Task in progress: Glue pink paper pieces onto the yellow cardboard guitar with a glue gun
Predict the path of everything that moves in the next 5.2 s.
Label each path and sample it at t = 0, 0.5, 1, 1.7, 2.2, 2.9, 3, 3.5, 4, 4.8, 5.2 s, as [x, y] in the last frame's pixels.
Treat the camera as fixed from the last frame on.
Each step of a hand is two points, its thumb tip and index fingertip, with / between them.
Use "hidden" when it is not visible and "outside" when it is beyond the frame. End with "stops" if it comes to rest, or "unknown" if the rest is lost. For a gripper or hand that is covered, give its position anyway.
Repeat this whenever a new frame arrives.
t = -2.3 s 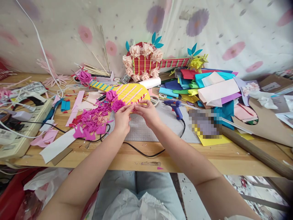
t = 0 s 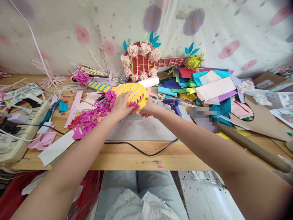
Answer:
left hand: [134, 107]/[133, 92] [143, 110]/[143, 96] [137, 107]/[139, 93] [136, 106]/[135, 92] [136, 105]/[135, 92] [138, 111]/[137, 94] [137, 111]/[137, 94] [134, 111]/[140, 94] [144, 112]/[150, 104] [151, 118]/[149, 114] [149, 116]/[148, 115]
right hand: [137, 112]/[142, 98] [149, 110]/[153, 104] [142, 111]/[147, 104] [138, 111]/[142, 100] unknown

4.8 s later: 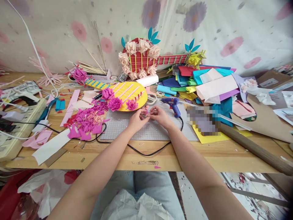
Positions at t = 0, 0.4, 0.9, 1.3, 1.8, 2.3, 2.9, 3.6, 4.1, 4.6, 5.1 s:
blue hot glue gun: [173, 103] [173, 103] [173, 103] [172, 102] [166, 109] [165, 109] [165, 109] [165, 108] [165, 109] [170, 107] [171, 106]
small pink paper piece: [148, 114] [148, 113] [146, 112] [146, 112] [145, 112] [145, 112] [145, 113] [146, 113] [145, 113] [146, 112] [143, 109]
left hand: [149, 118]/[147, 113] [147, 115]/[146, 114] [147, 114]/[147, 112] [146, 112]/[145, 112] [145, 112]/[144, 112] [146, 112]/[144, 112] [146, 112]/[144, 113] [147, 114]/[145, 114] [146, 113]/[145, 113] [146, 113]/[145, 113] [144, 110]/[141, 110]
right hand: [147, 116]/[151, 112] [150, 115]/[152, 112] [162, 113]/[163, 113] [167, 107]/[171, 108] [160, 113]/[164, 117] [159, 114]/[163, 117] [159, 114]/[162, 116] [159, 113]/[163, 117] [159, 114]/[163, 117] [164, 111]/[167, 115] unknown

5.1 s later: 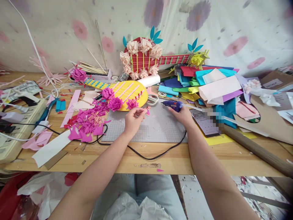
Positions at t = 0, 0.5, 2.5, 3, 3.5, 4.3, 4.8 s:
small pink paper piece: [145, 110] [127, 104] hidden hidden hidden hidden hidden
left hand: [146, 111]/[143, 112] [131, 102]/[125, 103] [135, 106]/[130, 87] [133, 106]/[129, 88] [132, 111]/[131, 92] [130, 109]/[133, 92] [129, 108]/[133, 92]

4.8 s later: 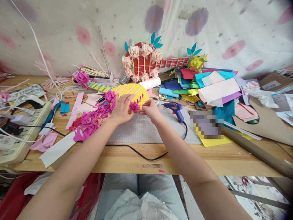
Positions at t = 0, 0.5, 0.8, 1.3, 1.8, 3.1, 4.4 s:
blue hot glue gun: [176, 108] [176, 108] [176, 108] [176, 108] [176, 108] [176, 108] [164, 115]
left hand: [131, 111]/[135, 95] [145, 118]/[150, 116] [148, 118]/[151, 118] [143, 117]/[145, 114] [150, 121]/[150, 117] [147, 116]/[146, 116] [144, 118]/[143, 119]
right hand: [141, 109]/[145, 103] [159, 114]/[157, 113] [158, 114]/[156, 115] [157, 118]/[157, 117] [149, 119]/[151, 115] [208, 124]/[214, 116] [159, 121]/[160, 121]

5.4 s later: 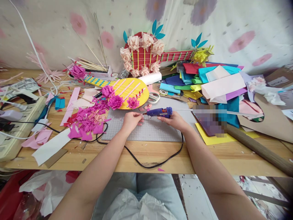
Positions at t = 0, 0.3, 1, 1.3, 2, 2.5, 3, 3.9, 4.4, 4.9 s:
blue hot glue gun: [163, 112] [163, 112] [167, 111] [181, 104] [164, 112] [164, 112] [164, 112] [176, 104] stops
small pink paper piece: [143, 115] [142, 115] [143, 115] [143, 115] [143, 115] [143, 115] [143, 115] [129, 106] [123, 107] [123, 108]
left hand: [144, 115]/[143, 116] [144, 116]/[143, 116] [144, 115]/[143, 115] [143, 116]/[143, 115] [143, 116]/[143, 116] [143, 116]/[144, 117] [144, 117]/[144, 117] [131, 107]/[129, 107] [129, 108]/[119, 108] [128, 109]/[121, 107]
right hand: [157, 118]/[157, 117] [157, 118]/[157, 117] [161, 116]/[163, 117] [173, 106]/[175, 110] [158, 118]/[162, 119] [158, 118]/[161, 119] [158, 117]/[160, 118] [170, 107]/[176, 109] [146, 113]/[149, 102] [132, 107]/[130, 94]

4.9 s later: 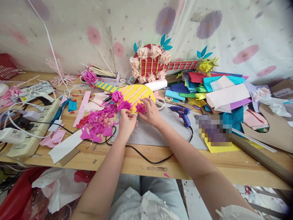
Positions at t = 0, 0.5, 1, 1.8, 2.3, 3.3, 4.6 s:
left hand: [137, 114]/[130, 112] [139, 113]/[133, 110] [138, 113]/[132, 111] [138, 113]/[133, 109] [137, 112]/[133, 108] [131, 105]/[126, 102] [146, 121]/[148, 119]
right hand: [140, 112]/[139, 100] [141, 110]/[144, 100] [141, 111]/[143, 101] [142, 112]/[143, 101] [141, 112]/[143, 102] [156, 105]/[157, 99] [154, 118]/[150, 115]

